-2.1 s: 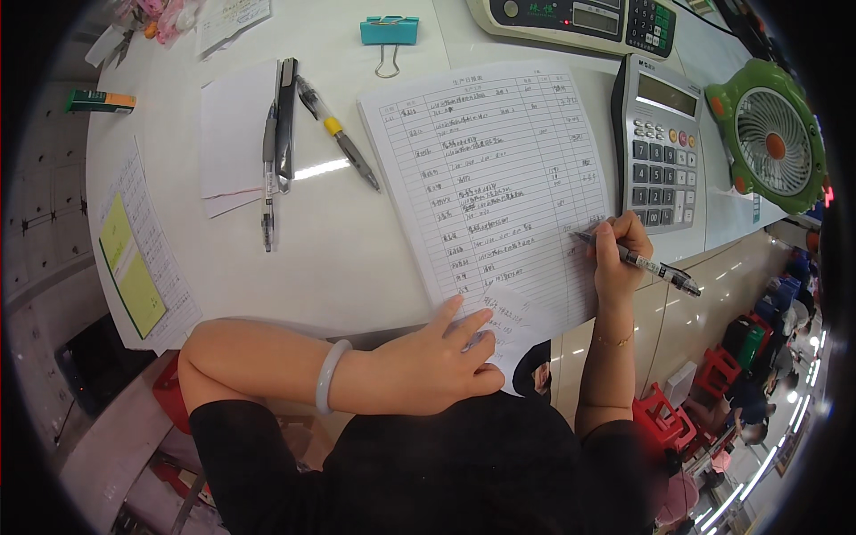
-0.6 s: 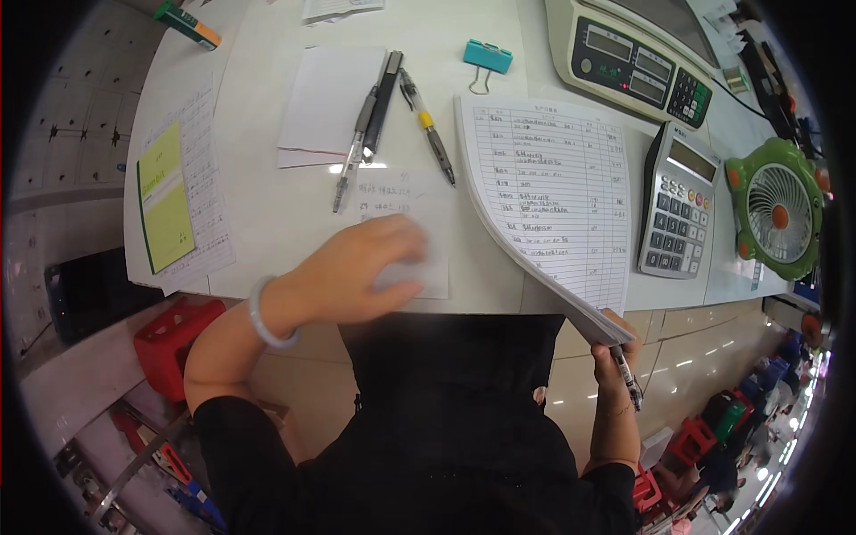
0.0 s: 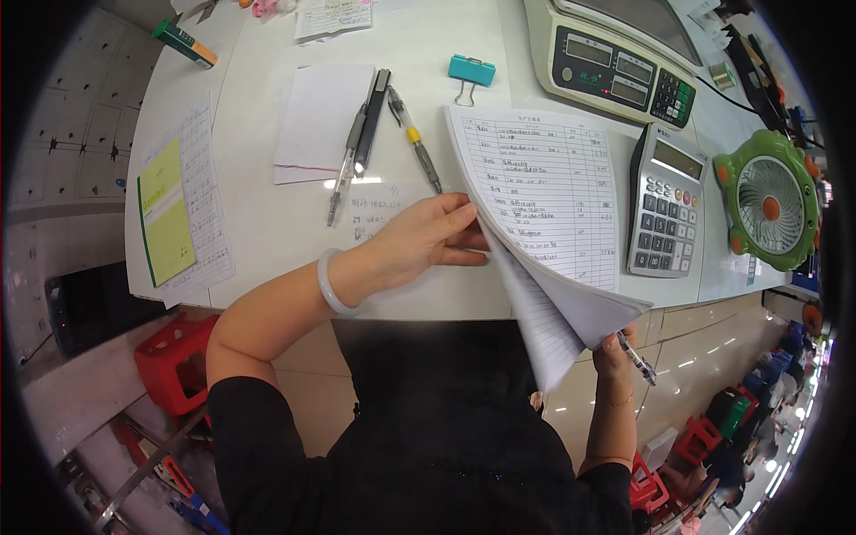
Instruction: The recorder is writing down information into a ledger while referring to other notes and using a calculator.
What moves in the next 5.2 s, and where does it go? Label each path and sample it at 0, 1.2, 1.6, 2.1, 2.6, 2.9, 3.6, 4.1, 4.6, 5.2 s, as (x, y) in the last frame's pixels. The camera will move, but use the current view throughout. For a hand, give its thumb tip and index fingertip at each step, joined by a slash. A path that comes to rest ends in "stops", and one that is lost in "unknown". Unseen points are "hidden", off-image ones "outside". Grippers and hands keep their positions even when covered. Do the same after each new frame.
ledger sheet stack: (546, 221) (542, 240) (542, 252) (554, 246) (545, 235) (543, 235) (538, 235) (534, 232) (535, 218) (535, 218)
small handwritten note: (381, 221) (381, 221) (381, 221) (381, 221) (381, 221) (381, 221) (381, 221) (381, 221) (381, 221) (395, 239)
black gel pen: (637, 358) (654, 378) (660, 376) (636, 315) (628, 297) (628, 297) (627, 300) (657, 422) (574, 303) (480, 258)
left hand: (478, 203)/(496, 213) (459, 235)/(454, 181) (517, 220)/(571, 165) (530, 169)/(524, 166) (532, 181)/(520, 174) (531, 182)/(522, 174) (530, 184)/(521, 176) (517, 217)/(514, 198) (362, 205)/(376, 184) (385, 327)/(371, 290)
right hand: (606, 348)/(604, 314) (657, 351)/(659, 322) (639, 357)/(650, 334) (609, 274)/(611, 275) (600, 256)/(603, 274) (602, 255)/(604, 273) (602, 258)/(604, 274) (669, 412)/(664, 397) (530, 283)/(535, 272) (431, 248)/(433, 251)

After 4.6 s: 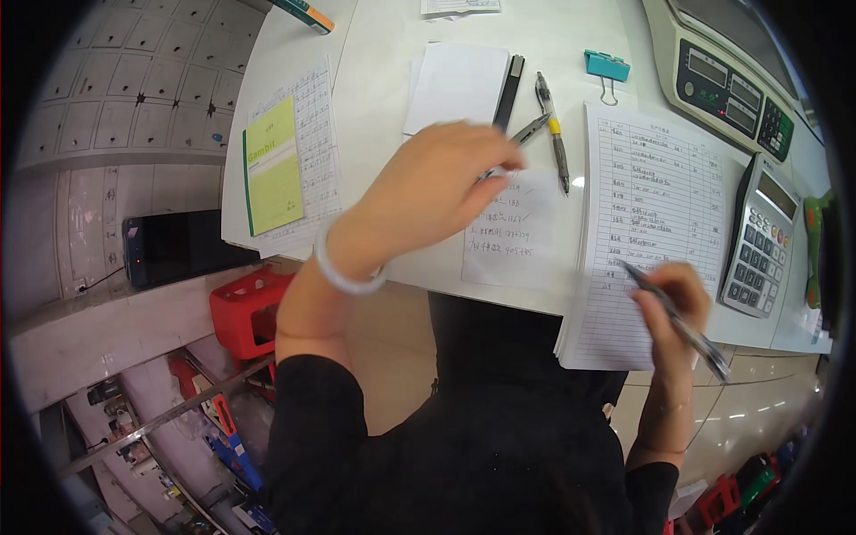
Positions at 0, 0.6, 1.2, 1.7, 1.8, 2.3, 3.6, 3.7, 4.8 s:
small handwritten note: (511, 230) (514, 227) (518, 264) (520, 271) (523, 271) (523, 235) (644, 236) (644, 235) (651, 304)
black gel pen: (675, 321) (598, 259) (598, 248) (595, 269) (606, 258) (778, 302) (726, 335) (733, 335) (691, 346)
left hand: (498, 188)/(514, 169) (491, 312)/(486, 273) (485, 316)/(485, 310) (494, 323)/(487, 321) (492, 326)/(486, 323) (480, 247)/(479, 241) (605, 275)/(626, 258) (606, 277)/(627, 258) (617, 355)/(623, 347)
right hand: (641, 293)/(647, 283) (553, 242)/(553, 245) (564, 228)/(566, 228) (554, 251)/(568, 264) (566, 240)/(576, 256) (787, 267)/(785, 253) (746, 300)/(749, 293) (746, 297)/(749, 289) (673, 332)/(695, 310)

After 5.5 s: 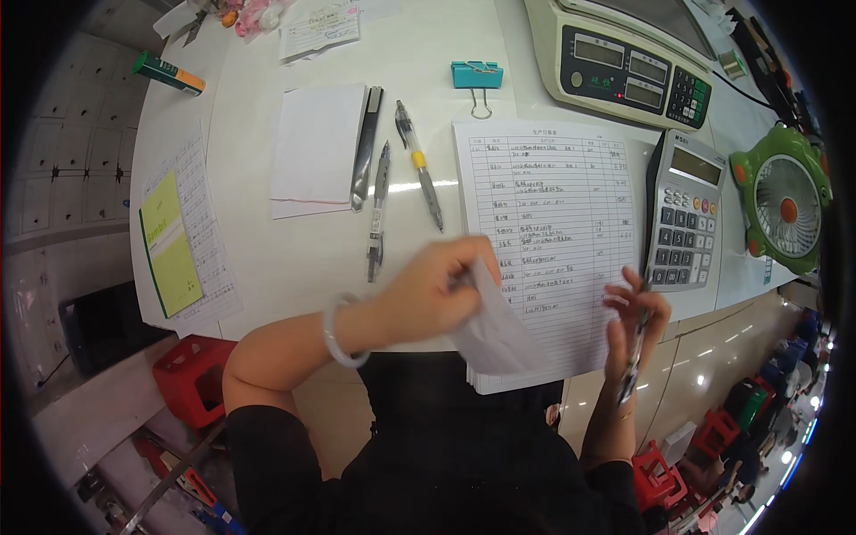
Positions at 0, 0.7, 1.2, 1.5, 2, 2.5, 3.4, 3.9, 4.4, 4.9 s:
small handwritten note: (492, 321) (470, 268) (469, 268) (467, 269) (506, 253) (511, 255) (503, 262) (507, 249) (504, 259) (494, 251)
black gel pen: (634, 348) (661, 190) (657, 190) (654, 191) (678, 203) (607, 287) (717, 279) (690, 303) (698, 329) (695, 283)
left hand: (472, 294)/(500, 279) (438, 249)/(476, 215) (438, 250)/(446, 241) (437, 248)/(443, 243) (475, 239)/(494, 201) (477, 249)/(503, 216) (472, 249)/(498, 219) (473, 247)/(500, 215) (472, 248)/(498, 216) (466, 247)/(488, 214)
right hand: (610, 326)/(640, 296) (610, 162)/(625, 189) (605, 166)/(622, 192) (607, 166)/(623, 192) (629, 157)/(637, 184) (561, 258)/(568, 277) (719, 228)/(715, 217) (688, 250)/(690, 240) (707, 282)/(702, 276) (703, 244)/(699, 236)

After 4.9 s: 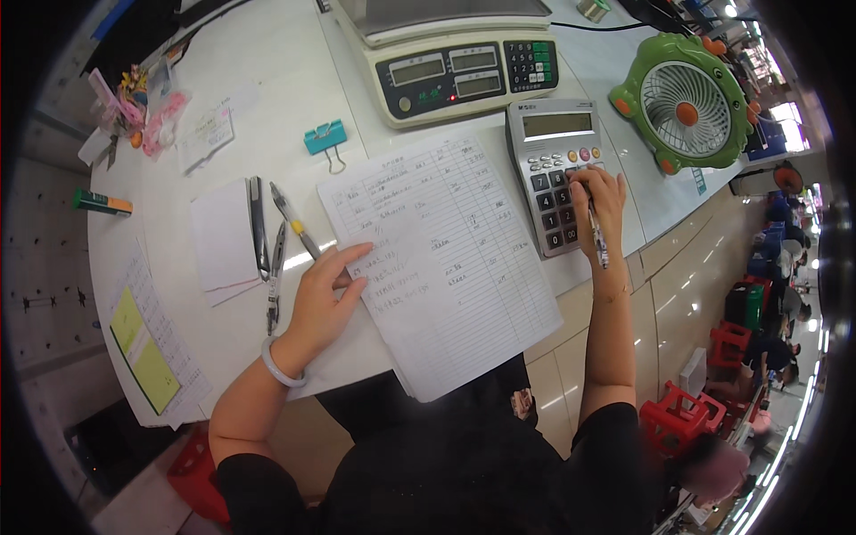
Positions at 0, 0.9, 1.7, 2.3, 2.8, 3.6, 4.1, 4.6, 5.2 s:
small handwritten note: (399, 278) (389, 327) (203, 269) (197, 277) stops
black gel pen: (597, 230) (470, 308) (220, 252) (524, 304) (504, 304) (507, 378) (508, 374) (521, 354) (519, 328)
green Gambit notebook: (143, 350) (143, 350) (145, 353) (369, 267) (450, 254) (391, 321) (392, 301) (402, 292) (409, 297)
left hand: (362, 284)/(369, 251) (329, 351)/(329, 317) (144, 374)/(122, 375) (344, 353)/(313, 302) (396, 350)/(381, 281) (217, 291)/(259, 237) (278, 282)/(298, 285) (289, 279)/(296, 286) (293, 285)/(294, 289)
right hand: (589, 192)/(583, 187) (409, 315)/(414, 283) (202, 251)/(190, 229) (462, 290)/(477, 253) (497, 288)/(521, 260) (480, 383)/(491, 346) (478, 373)/(501, 351) (496, 336)/(519, 329) (508, 309)/(527, 300)

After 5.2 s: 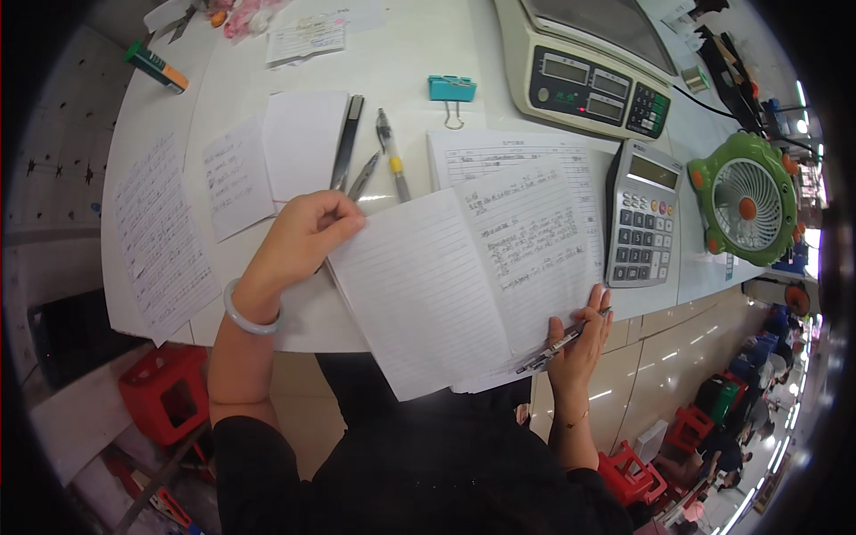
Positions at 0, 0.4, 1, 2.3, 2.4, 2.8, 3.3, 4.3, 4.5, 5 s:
black gel pen: (562, 342) (550, 388) (559, 343) (556, 344) (558, 346) (557, 377) (567, 342) (565, 381) (568, 343) (564, 343)
left hand: (362, 224)/(358, 229) (350, 207)/(356, 228) (359, 227)/(358, 228) (353, 233)/(369, 226) (356, 235)/(372, 235) (368, 238)/(368, 237) (363, 244)/(374, 224) (369, 237)/(366, 236) stops
right hand: (556, 321)/(578, 319) (516, 385)/(544, 370) (557, 319)/(575, 320) (554, 321)/(574, 317) (549, 326)/(568, 325) (537, 353)/(560, 346) (561, 318)/(580, 316) (539, 363)/(560, 349) (563, 320)/(584, 317) (561, 320)/(579, 321)

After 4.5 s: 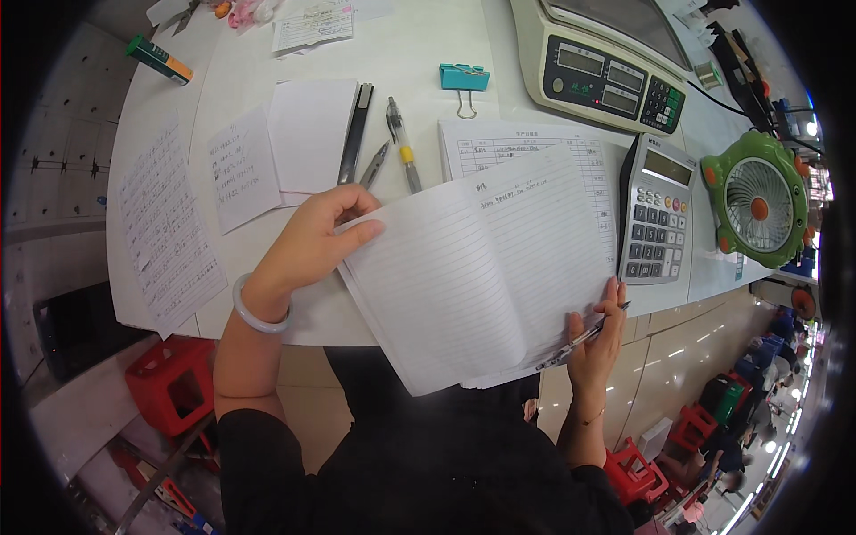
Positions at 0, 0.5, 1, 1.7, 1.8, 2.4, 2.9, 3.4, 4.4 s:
black gel pen: (579, 340) (574, 340) (581, 342) (578, 338) (575, 339) (570, 382) (577, 340) stops
right hand: (574, 317)/(595, 314) (572, 316)/(590, 318) (568, 321)/(589, 320) (573, 314)/(592, 312) (572, 313)/(591, 313) (546, 360)/(570, 359) (578, 314)/(596, 315) stops

